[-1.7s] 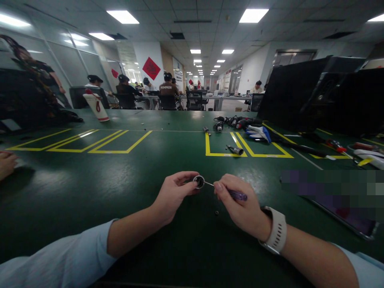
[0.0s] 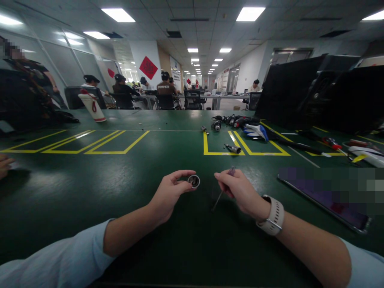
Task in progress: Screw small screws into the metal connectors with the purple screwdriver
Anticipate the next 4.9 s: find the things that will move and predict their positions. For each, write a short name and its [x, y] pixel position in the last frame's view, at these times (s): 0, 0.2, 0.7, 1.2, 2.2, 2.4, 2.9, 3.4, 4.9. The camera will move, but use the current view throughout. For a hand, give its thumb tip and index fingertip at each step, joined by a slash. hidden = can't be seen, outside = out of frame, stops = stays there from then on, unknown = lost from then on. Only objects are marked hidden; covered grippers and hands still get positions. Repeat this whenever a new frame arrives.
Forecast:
purple screwdriver: [224, 188] [226, 178] [227, 190] [222, 197] [218, 205] [218, 205] [221, 209] [222, 208] [199, 151]
cylindrical metal connector: [194, 182] [195, 181] [197, 184] [196, 186] [195, 186] [196, 186] [195, 188] [196, 188] [177, 148]
small screw: [212, 210] [200, 191] hidden hidden hidden hidden hidden hidden hidden
left hand: [194, 184]/[195, 173] [195, 183]/[195, 173] [198, 184]/[198, 177] [199, 186]/[199, 177] [197, 185]/[199, 177] [196, 185]/[199, 177] [195, 188]/[200, 179] [196, 187]/[200, 179] [186, 152]/[181, 151]
right hand: [215, 174]/[224, 189] [223, 164]/[225, 180] [213, 185]/[215, 199] [208, 193]/[210, 204] [204, 202]/[208, 211] [205, 202]/[208, 211] [207, 205]/[209, 214] [207, 204]/[210, 214] [199, 148]/[199, 149]

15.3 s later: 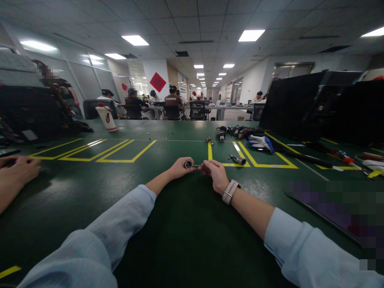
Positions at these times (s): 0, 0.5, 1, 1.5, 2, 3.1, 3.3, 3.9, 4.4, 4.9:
purple screwdriver: [202, 166] [205, 167] [205, 167] [206, 168] [206, 167] [224, 155] [223, 156] [223, 156] [222, 157] [210, 169]
cylindrical metal connector: [188, 164] [191, 169] [192, 169] [192, 170] [192, 171] hidden hidden hidden [210, 162] [197, 191]
left hand: [197, 170]/[192, 168] [199, 175]/[195, 172] [200, 176]/[195, 173] [200, 179]/[195, 174] [202, 176]/[196, 173] [224, 173]/[222, 171] [225, 174]/[222, 170] [227, 174]/[223, 168] [211, 160]/[211, 164] [197, 191]/[202, 190]
right hand: [203, 161]/[202, 166] [206, 159]/[204, 166] [205, 158]/[206, 167] [207, 159]/[206, 167] [208, 158]/[209, 165] [228, 151]/[225, 153] [226, 151]/[224, 153] [226, 151]/[224, 153] [225, 153]/[222, 155] [203, 165]/[201, 168]

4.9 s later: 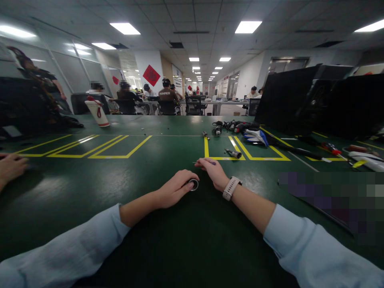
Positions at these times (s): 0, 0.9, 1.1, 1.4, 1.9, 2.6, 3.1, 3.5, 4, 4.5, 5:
purple screwdriver: [206, 162] [216, 179] [224, 183] [223, 185] [224, 183] [226, 178] [225, 182] [229, 184] [223, 185] [223, 184] [225, 178]
cylindrical metal connector: [193, 184] [188, 195] [189, 196] [191, 196] [192, 168] [200, 177] [198, 180] [196, 182] [196, 182] [197, 180] [196, 177]
left hand: [193, 184]/[198, 183] [184, 200]/[197, 190] [185, 202]/[198, 191] [186, 203]/[199, 192] [195, 173]/[195, 162] [200, 182]/[200, 170] [201, 182]/[200, 172] [199, 182]/[200, 174] [200, 181]/[200, 175] [198, 181]/[199, 172] [196, 180]/[198, 171]
right hand: [199, 159]/[197, 162] [209, 173]/[205, 179] [212, 172]/[216, 186] [213, 173]/[217, 186] [213, 171]/[217, 185] [218, 167]/[217, 176] [212, 173]/[210, 185] [215, 172]/[215, 188] [213, 173]/[217, 187] [209, 177]/[216, 190] [215, 172]/[216, 179]

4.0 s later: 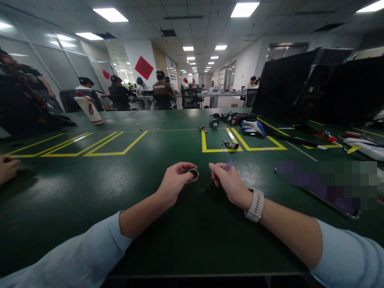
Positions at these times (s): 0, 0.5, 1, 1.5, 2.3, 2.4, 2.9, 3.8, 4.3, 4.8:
purple screwdriver: [219, 175] [219, 174] [221, 169] [217, 176] [213, 186] [213, 185] [221, 178] [218, 176] [219, 172] [217, 178]
left hand: [197, 173]/[196, 167] [194, 173]/[195, 164] [193, 172]/[194, 163] [195, 172]/[195, 165] [196, 171]/[195, 165] [195, 171]/[195, 165] [194, 171]/[194, 165] [190, 171]/[190, 162] [193, 171]/[192, 164] [196, 172]/[194, 165]
right hand: [209, 164]/[213, 177] [205, 169]/[212, 180] [210, 163]/[211, 170] [205, 173]/[201, 176] [203, 183]/[198, 184] [203, 183]/[198, 184] [208, 171]/[205, 180] [205, 171]/[210, 185] [207, 167]/[205, 174] [203, 173]/[201, 178]

